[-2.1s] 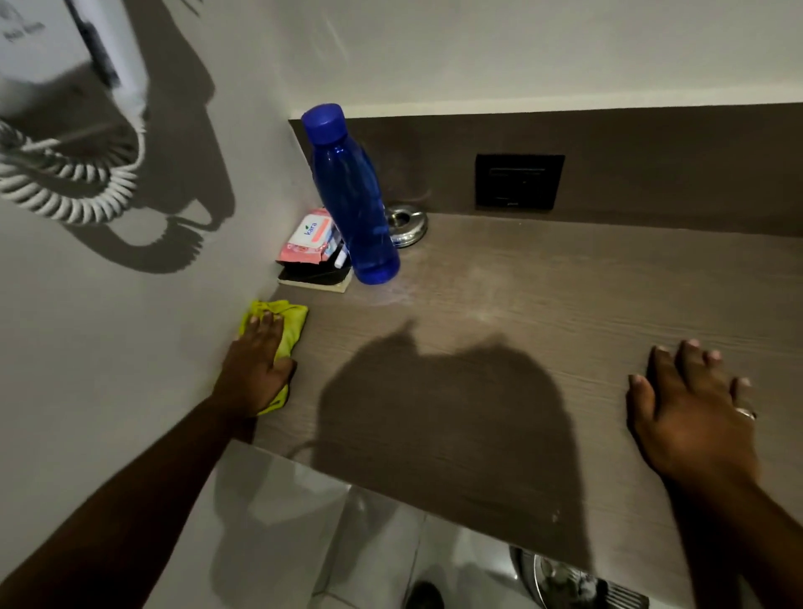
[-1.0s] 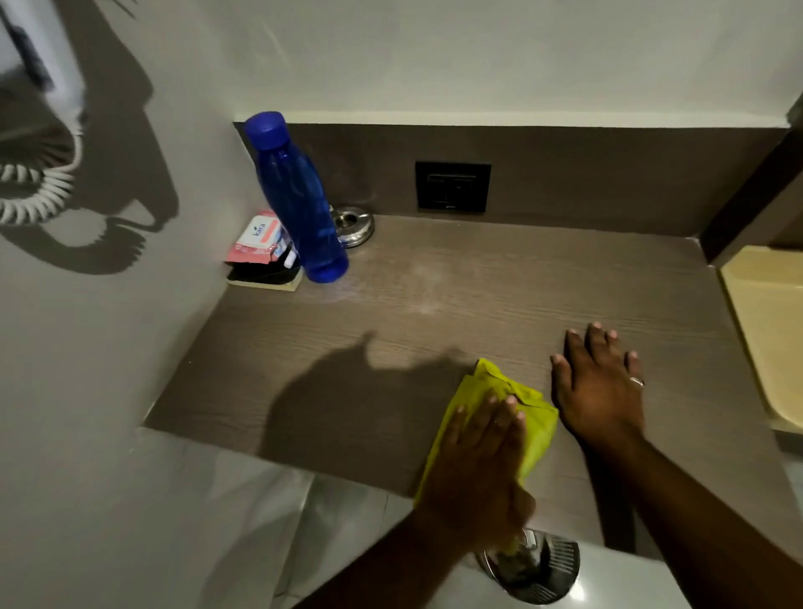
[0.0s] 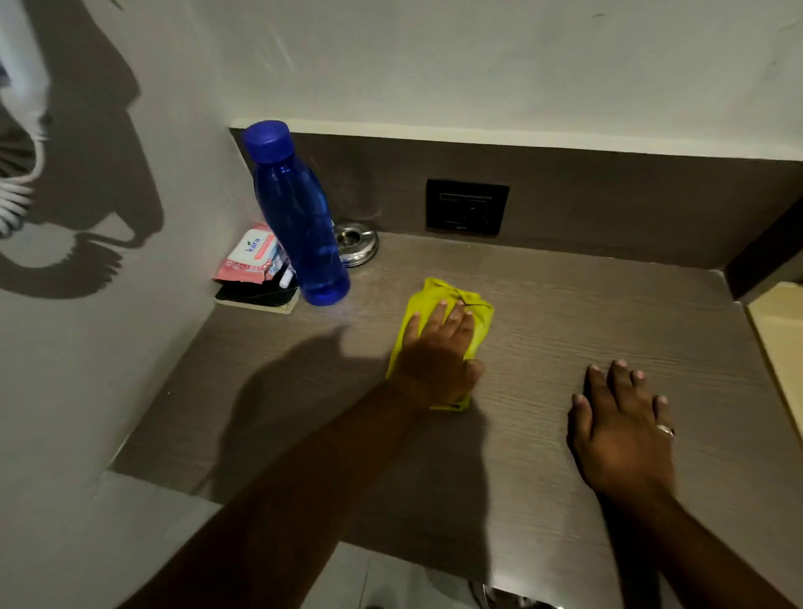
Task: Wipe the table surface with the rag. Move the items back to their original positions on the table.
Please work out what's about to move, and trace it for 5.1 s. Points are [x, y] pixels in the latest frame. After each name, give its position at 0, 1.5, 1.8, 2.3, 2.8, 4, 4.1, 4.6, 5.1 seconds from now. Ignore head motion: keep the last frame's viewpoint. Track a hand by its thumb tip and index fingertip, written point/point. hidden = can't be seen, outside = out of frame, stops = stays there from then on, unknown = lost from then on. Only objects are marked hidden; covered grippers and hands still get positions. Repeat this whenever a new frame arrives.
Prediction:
yellow rag: [439, 337] [272, 378] [261, 383] [444, 413] [463, 418] [783, 398] [776, 394] outside outside
blue water bottle: [300, 220] [300, 220] [300, 220] [300, 220] [300, 220] [300, 220] [300, 220] [300, 220] [319, 226]
left hand: [469, 370]/[465, 320] [243, 414]/[257, 358] [285, 404]/[275, 364] [453, 464]/[454, 416] [444, 411]/[440, 428] outside outside [361, 284]/[352, 278] [341, 259]/[304, 214]
right hand: [583, 401]/[596, 375] [573, 401]/[594, 381] [578, 402]/[596, 375] [542, 405]/[541, 417] [473, 418]/[476, 421] outside outside [399, 184]/[426, 159] [261, 165]/[298, 147]

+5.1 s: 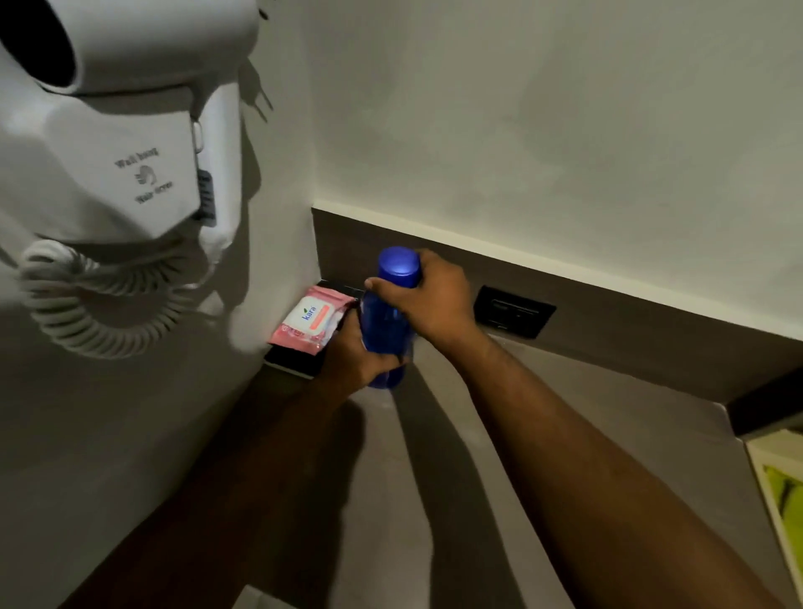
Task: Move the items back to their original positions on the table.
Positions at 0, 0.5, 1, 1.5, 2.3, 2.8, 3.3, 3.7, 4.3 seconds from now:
blue water bottle: [389, 321] [655, 407] [696, 438] [691, 449] stops
round steel ashtray: [401, 324] [401, 324] [401, 324] [401, 324] [389, 320] [426, 353] [405, 373] stops
white marker with blue cap: [339, 336] [339, 336] [339, 336] [339, 336] [352, 313] [346, 420] [373, 507] [381, 498] [366, 521]
left hand: [408, 358]/[374, 306] [689, 474]/[653, 391] [727, 511]/[707, 430] [456, 378]/[441, 349] [345, 336]/[340, 333] [342, 447]/[334, 457] [371, 532]/[361, 549] [377, 528]/[364, 528] [293, 353]/[282, 347]
right hand: [367, 281]/[396, 264] [687, 360]/[730, 355] [745, 409]/[786, 397] [592, 307]/[627, 277] [374, 342]/[393, 323] [414, 381]/[429, 358] [400, 407]/[412, 372] [479, 429]/[489, 402] [339, 347]/[346, 343]

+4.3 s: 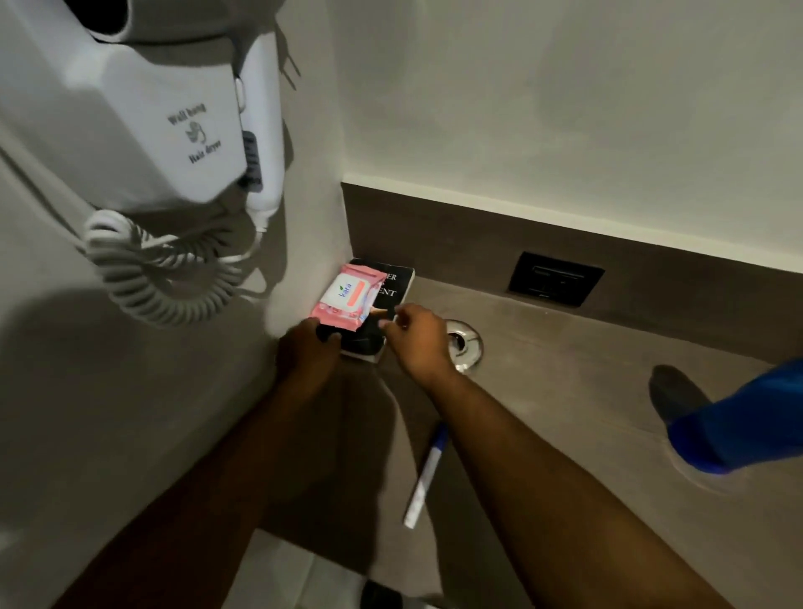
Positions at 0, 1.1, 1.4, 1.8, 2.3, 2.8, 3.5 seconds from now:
pink wet wipes pack: [349, 295] [571, 352] [576, 375] stops
black paperback book: [368, 314] [368, 314] [368, 314] [368, 314] [366, 305] [359, 296] [611, 518]
left hand: [338, 331]/[325, 326] [518, 348]/[528, 338] [520, 379]/[536, 369] [437, 316]/[432, 314] [342, 325]/[344, 324] [329, 326]/[330, 325] [541, 541]/[553, 533]
right hand: [385, 322]/[390, 318] [625, 380]/[617, 374] [628, 409]/[620, 395] [536, 338]/[540, 341] [370, 315]/[381, 326] [368, 310]/[379, 308] [661, 564]/[679, 554]

